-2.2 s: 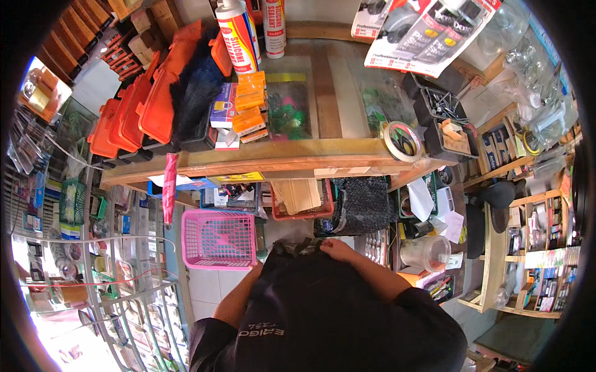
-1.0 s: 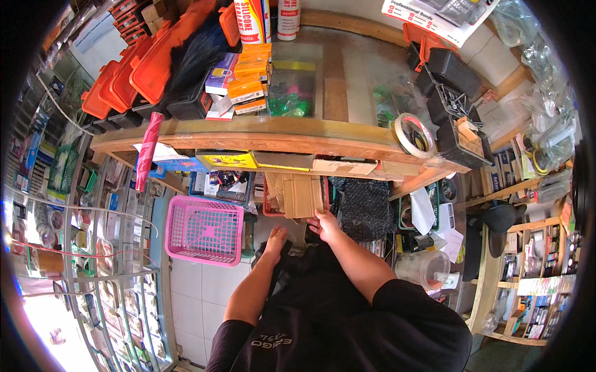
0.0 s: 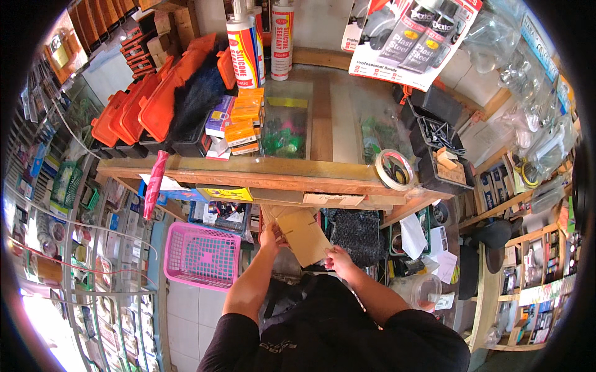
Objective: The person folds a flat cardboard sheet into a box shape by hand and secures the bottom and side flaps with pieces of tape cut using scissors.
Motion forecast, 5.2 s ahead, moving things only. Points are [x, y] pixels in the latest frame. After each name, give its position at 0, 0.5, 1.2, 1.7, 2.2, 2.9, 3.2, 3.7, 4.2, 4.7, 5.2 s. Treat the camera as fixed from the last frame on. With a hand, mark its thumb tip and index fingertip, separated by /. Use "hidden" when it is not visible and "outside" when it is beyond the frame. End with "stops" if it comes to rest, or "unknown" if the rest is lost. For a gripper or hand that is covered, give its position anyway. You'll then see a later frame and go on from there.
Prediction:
flattened brown cardboard box: [304, 236] [316, 240] [276, 245] [270, 240] [277, 244] [274, 241] [298, 237] [269, 251] [247, 262] [244, 259] [277, 253]
left hand: [272, 221]/[278, 221] [258, 307]/[257, 309] [238, 232]/[253, 219] [232, 220]/[265, 213] [248, 228]/[296, 229] [267, 229]/[277, 218] [273, 236]/[277, 227] [264, 235]/[269, 222] [247, 245]/[249, 239] [245, 242]/[241, 237] [259, 255]/[261, 243]
right hand: [325, 249]/[326, 251] [339, 260]/[340, 261] [304, 270]/[300, 260] [302, 271]/[303, 269] [294, 282]/[292, 281] [341, 308]/[349, 306] [335, 302]/[328, 306] [305, 248]/[305, 238] [288, 243]/[281, 231] [287, 237]/[287, 227] [311, 224]/[313, 222]

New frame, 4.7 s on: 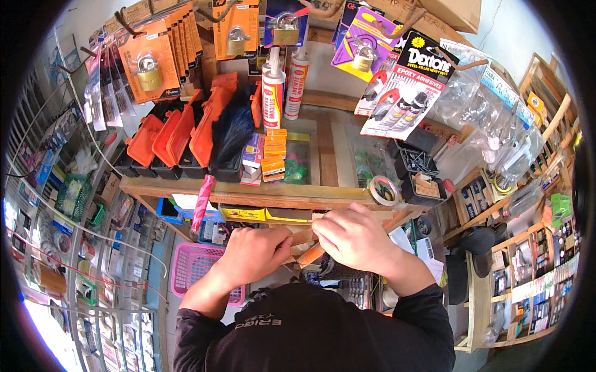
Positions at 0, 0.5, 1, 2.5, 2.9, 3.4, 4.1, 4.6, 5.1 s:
flattened brown cardboard box: [304, 246] [316, 242] [339, 243] [318, 268] [313, 268] [327, 271] [321, 245] [316, 235] [334, 237]
left hand: [289, 242]/[284, 240] [297, 252]/[299, 243] [318, 260]/[331, 243] [301, 273]/[301, 266] [298, 270]/[299, 265] [312, 271]/[316, 265] [306, 235]/[309, 232] [295, 224]/[302, 216] [310, 227]/[315, 217]
right hand: [322, 235]/[323, 227] [334, 227]/[333, 227] [365, 242]/[365, 242] [399, 210]/[404, 209] [397, 212]/[410, 208] [391, 220]/[415, 209] [383, 228]/[400, 208] [353, 291]/[354, 287] [353, 298]/[354, 299]

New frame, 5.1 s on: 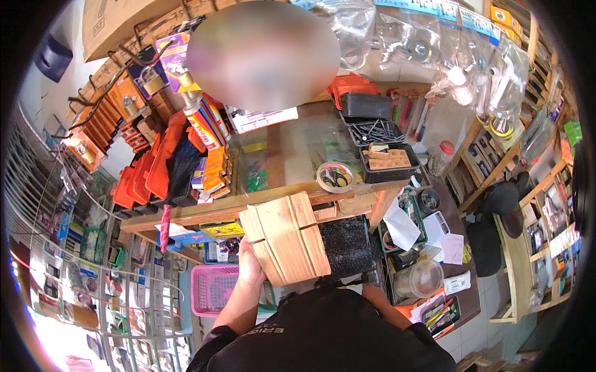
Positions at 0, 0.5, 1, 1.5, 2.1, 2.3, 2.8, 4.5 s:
flattened brown cardboard box: [285, 239] [288, 252] [303, 258] [300, 284] [299, 285] [298, 285] [296, 288] [252, 269]
left hand: [254, 233]/[262, 222] [264, 248]/[266, 236] [261, 244]/[275, 238] [281, 243]/[294, 255] [288, 253]/[295, 269] [289, 255]/[289, 271] [290, 258]/[292, 273] [244, 243]/[245, 254]
right hand: [362, 295]/[364, 295] [321, 242]/[325, 230] [312, 241]/[314, 231] [327, 281]/[323, 268] [327, 284]/[316, 281] [327, 283]/[315, 278] [327, 286]/[312, 278] [263, 265]/[259, 257]

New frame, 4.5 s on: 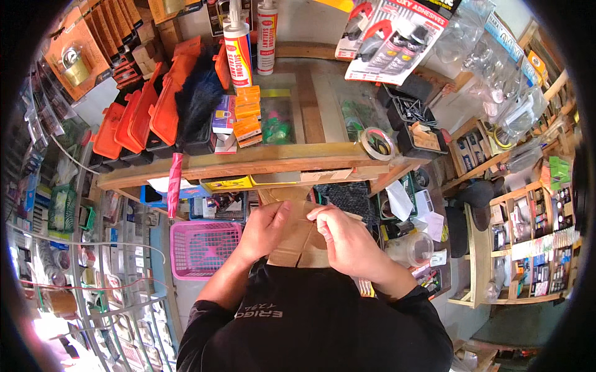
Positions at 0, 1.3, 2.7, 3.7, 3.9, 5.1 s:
flattened brown cardboard box: [303, 237] [298, 238] [295, 230] [297, 210] [297, 211] [302, 200]
left hand: [288, 205]/[283, 217] [259, 210]/[266, 222] [255, 203]/[264, 212] [248, 194]/[263, 196] [247, 194]/[262, 193] [261, 213]/[266, 212]
right hand: [321, 232]/[322, 225] [397, 168]/[396, 168] [397, 161]/[394, 161] [394, 176]/[396, 168] [395, 175]/[397, 169] [342, 206]/[333, 199]

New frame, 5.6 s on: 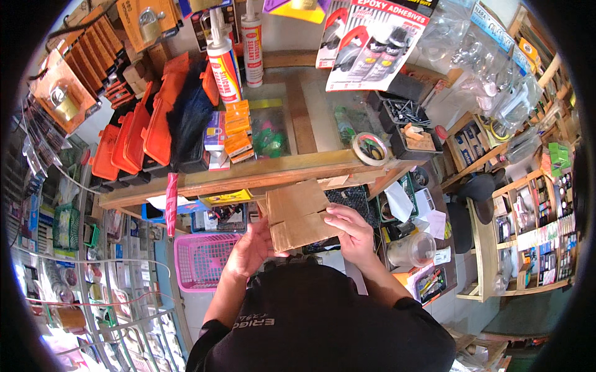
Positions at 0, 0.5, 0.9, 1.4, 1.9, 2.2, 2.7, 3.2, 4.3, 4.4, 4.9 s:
flattened brown cardboard box: [301, 215] [294, 212] [292, 212] [294, 223] [282, 229] [281, 222] [291, 216] [305, 209] [319, 224] [318, 225] [307, 228]
left hand: [253, 226]/[271, 212] [266, 246]/[266, 215] [271, 248]/[265, 215] [276, 259]/[268, 226] [266, 266]/[257, 236] [268, 261]/[258, 231] [277, 254]/[268, 226] [282, 244]/[274, 216] [320, 259]/[317, 236] [319, 258]/[315, 235] [304, 262]/[300, 240]
right hand: [332, 226]/[326, 219] [335, 237]/[333, 227] [345, 257]/[341, 253] [316, 278]/[313, 271] [323, 257]/[323, 251] [315, 254]/[317, 238] [322, 250]/[326, 244] [330, 247]/[336, 243] [382, 217]/[380, 213] [385, 212]/[383, 208] [389, 166]/[388, 166]

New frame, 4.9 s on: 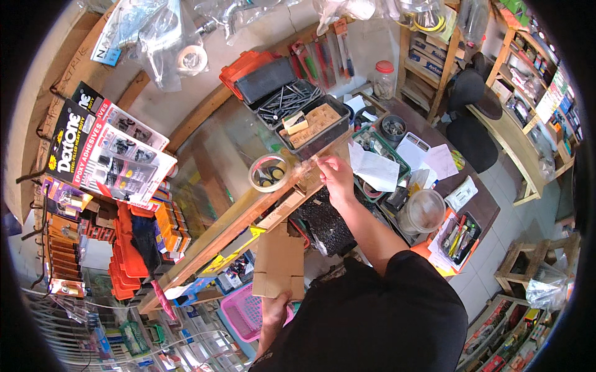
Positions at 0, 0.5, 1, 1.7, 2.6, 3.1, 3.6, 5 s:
flattened brown cardboard box: [279, 263] [275, 271] [280, 267] [264, 265] [263, 280] [261, 277] [273, 270] [274, 276]
left hand: [289, 295]/[279, 276] [285, 297]/[277, 280] [289, 294]/[281, 275] [276, 295]/[265, 278] [286, 312]/[276, 287] [289, 308]/[284, 292] [298, 306]/[290, 286] [295, 311]/[288, 289]
right hand: [319, 162]/[320, 162] [312, 163]/[316, 160] [311, 157]/[316, 158] [335, 184]/[336, 181] [290, 317]/[282, 323] [289, 314]/[278, 317] [292, 317]/[283, 320] [291, 307]/[279, 306]

